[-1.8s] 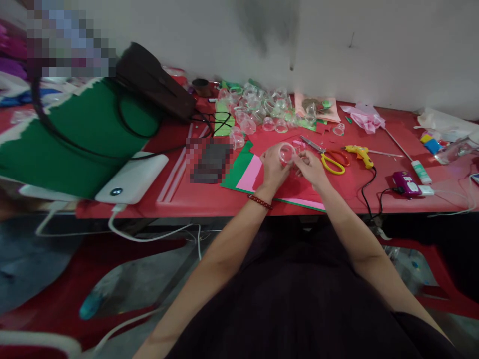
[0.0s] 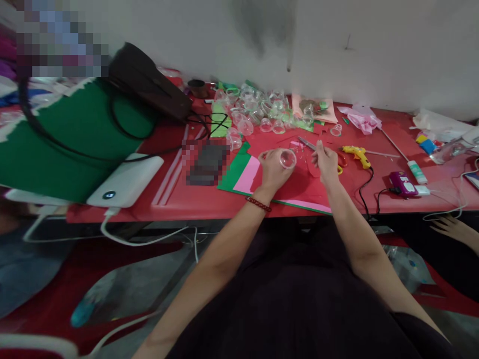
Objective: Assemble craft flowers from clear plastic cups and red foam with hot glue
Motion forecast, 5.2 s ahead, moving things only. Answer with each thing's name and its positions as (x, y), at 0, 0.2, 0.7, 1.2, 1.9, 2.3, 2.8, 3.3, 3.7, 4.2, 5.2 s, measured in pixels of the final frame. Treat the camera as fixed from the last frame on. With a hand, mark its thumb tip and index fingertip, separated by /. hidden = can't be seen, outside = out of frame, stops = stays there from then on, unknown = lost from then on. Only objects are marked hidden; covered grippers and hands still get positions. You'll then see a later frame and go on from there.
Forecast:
small clear plastic cup: (287, 159) (288, 161) (288, 161) (288, 161) (291, 164) (290, 163) (292, 164) (291, 163) (302, 150) (298, 154) (297, 154)
left hand: (292, 161)/(290, 156) (293, 163)/(291, 159) (292, 163)/(290, 160) (292, 165)/(290, 159) (295, 168)/(295, 163) (294, 168)/(295, 163) (296, 169)/(298, 163) (295, 170)/(296, 161) (298, 163)/(297, 158) (294, 163)/(298, 166) (289, 162)/(295, 164)
right hand: (311, 141)/(310, 154) (288, 161)/(295, 167) (293, 162)/(294, 168) (305, 151)/(311, 154) (298, 161)/(299, 169) (296, 164)/(295, 172) (301, 164)/(303, 171) (296, 164)/(301, 169) (308, 152)/(305, 165) (313, 155)/(308, 160) (323, 148)/(320, 153)

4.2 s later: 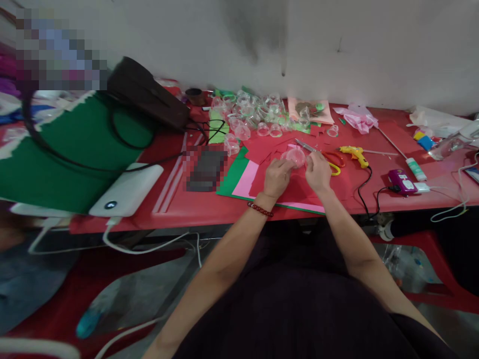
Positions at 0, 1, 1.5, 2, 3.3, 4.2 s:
right hand: (310, 157)/(305, 162) (320, 149)/(317, 154) (303, 159)/(301, 168) (306, 161)/(313, 169) (304, 161)/(304, 171) (322, 153)/(320, 155)

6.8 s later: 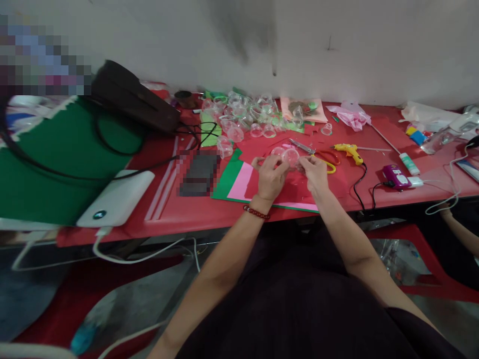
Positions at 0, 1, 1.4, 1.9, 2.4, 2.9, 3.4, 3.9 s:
left hand: (289, 163)/(288, 169) (287, 163)/(286, 167) (286, 162)/(286, 166) (288, 162)/(287, 167) (282, 159)/(282, 161) (288, 161)/(286, 166) (281, 158)/(280, 160) (287, 163)/(286, 166)
right hand: (297, 159)/(299, 160) (294, 163)/(297, 167) (300, 154)/(299, 163) (296, 162)/(298, 166) (301, 155)/(302, 153) (297, 161)/(294, 165) (307, 149)/(307, 158) (298, 157)/(293, 158)

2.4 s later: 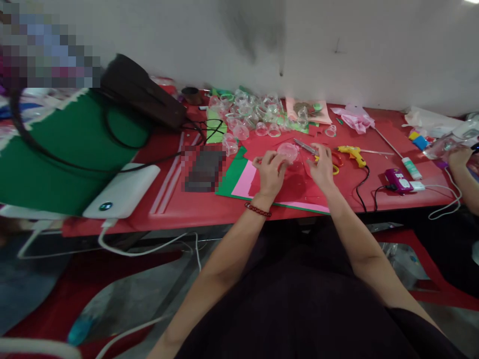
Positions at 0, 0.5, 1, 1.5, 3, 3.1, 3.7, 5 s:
yellow hot glue gun: (354, 154) (354, 154) (354, 154) (354, 154) (354, 154) (354, 154) (354, 154) (360, 145)
right hand: (305, 155)/(306, 153) (301, 161)/(297, 165) (312, 149)/(311, 159) (302, 157)/(297, 158) (295, 163)/(299, 159) (296, 167)/(300, 162) (312, 160)/(310, 158) (358, 147)/(355, 152)

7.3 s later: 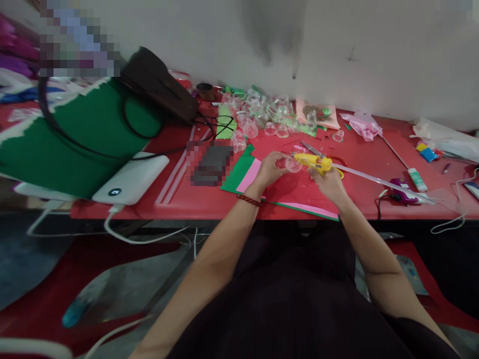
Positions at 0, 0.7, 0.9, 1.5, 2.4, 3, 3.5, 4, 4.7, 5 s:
yellow hot glue gun: (314, 162) (318, 161) (320, 161) (323, 163) (325, 169) (323, 176) (318, 176) (310, 165) (310, 168) (311, 170)
right hand: (304, 165)/(311, 175) (307, 165)/(312, 170) (308, 165)/(314, 171) (313, 165)/(318, 174) (317, 171)/(317, 178) (313, 178)/(314, 183) (308, 178)/(313, 187) (300, 166)/(301, 171) (300, 171)/(307, 180) (301, 174)/(309, 184)

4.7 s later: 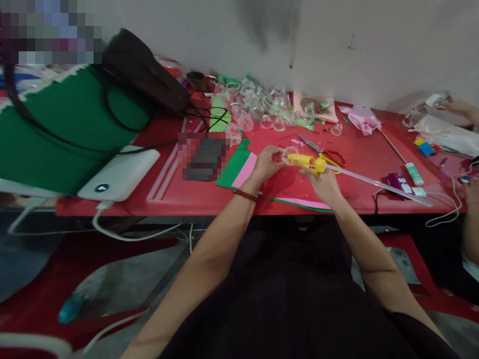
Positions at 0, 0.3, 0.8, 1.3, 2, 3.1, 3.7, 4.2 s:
yellow hot glue gun: (308, 163) (309, 165) (310, 170) (314, 172) (311, 171) (316, 171) (322, 168) (322, 166)
right hand: (297, 165)/(304, 175) (298, 168)/(307, 179) (300, 175)/(307, 182) (303, 175)/(308, 180) (300, 175)/(306, 180) (304, 177)/(309, 180) (310, 172)/(315, 180) (312, 169)/(313, 172)

